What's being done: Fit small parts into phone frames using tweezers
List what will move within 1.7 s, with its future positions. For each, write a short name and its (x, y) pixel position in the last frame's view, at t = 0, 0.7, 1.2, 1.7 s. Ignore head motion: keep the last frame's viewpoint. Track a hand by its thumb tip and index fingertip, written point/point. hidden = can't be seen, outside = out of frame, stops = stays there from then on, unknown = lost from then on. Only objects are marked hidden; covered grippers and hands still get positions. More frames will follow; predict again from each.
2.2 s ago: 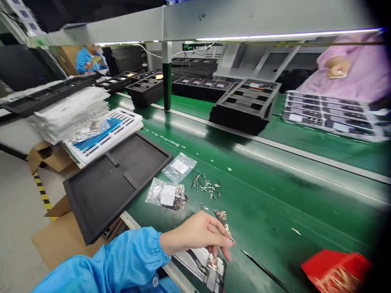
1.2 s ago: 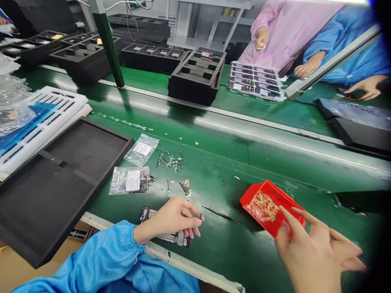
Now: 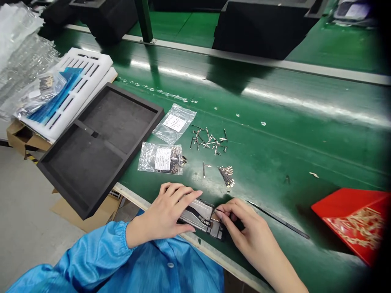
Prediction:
black phone frame: (199, 216) (206, 224) (211, 227) (211, 230)
small flex connector part: (216, 211) (220, 220) (224, 218) (229, 220)
left hand: (194, 233)/(200, 193) (201, 240)/(198, 214) (211, 244)/(204, 211) (208, 246)/(207, 209)
right hand: (220, 212)/(217, 215) (222, 220)/(221, 215) (228, 215)/(226, 215) (237, 222)/(234, 221)

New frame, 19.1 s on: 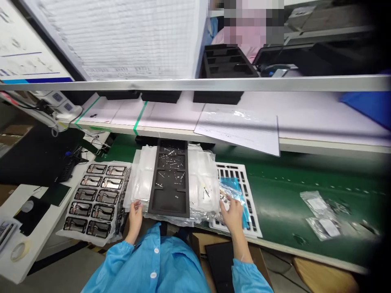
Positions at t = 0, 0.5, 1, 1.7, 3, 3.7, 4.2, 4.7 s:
shallow black foam tray: (220, 265) (220, 265) (220, 265) (244, 285) hidden outside stops
brown cardboard box: (202, 248) (202, 248) (202, 248) (202, 248) (202, 248) (226, 262) (226, 263) (230, 276)
left hand: (140, 201)/(139, 200) (152, 218)/(151, 220) (173, 237)/(170, 237) (208, 247)/(207, 244) (206, 261)/(203, 259) (211, 260)/(206, 258) (203, 254)/(199, 253) (204, 245)/(203, 246)
right hand: (222, 198)/(227, 196) (242, 221)/(241, 223) (244, 234)/(244, 236) (235, 282)/(231, 281) unknown

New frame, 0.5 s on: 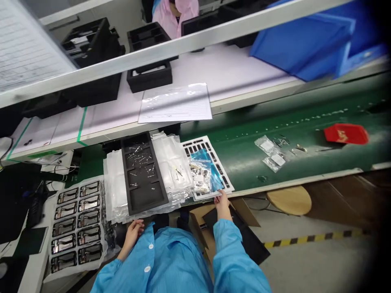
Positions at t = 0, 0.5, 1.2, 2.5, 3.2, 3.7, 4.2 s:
shallow black foam tray: (241, 236) (241, 236) (239, 235) hidden (255, 259) stops
white slotted foam tray with parts: (205, 168) (205, 175) (210, 175) stops
brown cardboard box: (205, 224) (205, 224) (205, 224) (205, 224) (223, 224) (224, 225) (229, 233)
left hand: (141, 220)/(142, 221) (164, 227)/(162, 229) (197, 221)/(197, 219) (203, 232)/(201, 232) (206, 229)/(203, 229) (199, 227)/(197, 228) (202, 219)/(202, 220)
right hand: (218, 186)/(218, 187) (223, 196)/(224, 197) (232, 237)/(230, 237) unknown

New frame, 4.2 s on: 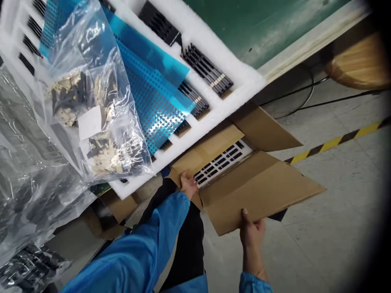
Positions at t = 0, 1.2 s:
white slotted foam tray with parts: (141, 81) (162, 101)
brown cardboard box: (235, 171) (224, 196)
left hand: (189, 169)/(192, 170) (122, 190)/(142, 179)
right hand: (245, 206)/(246, 205) (193, 118)/(221, 108)

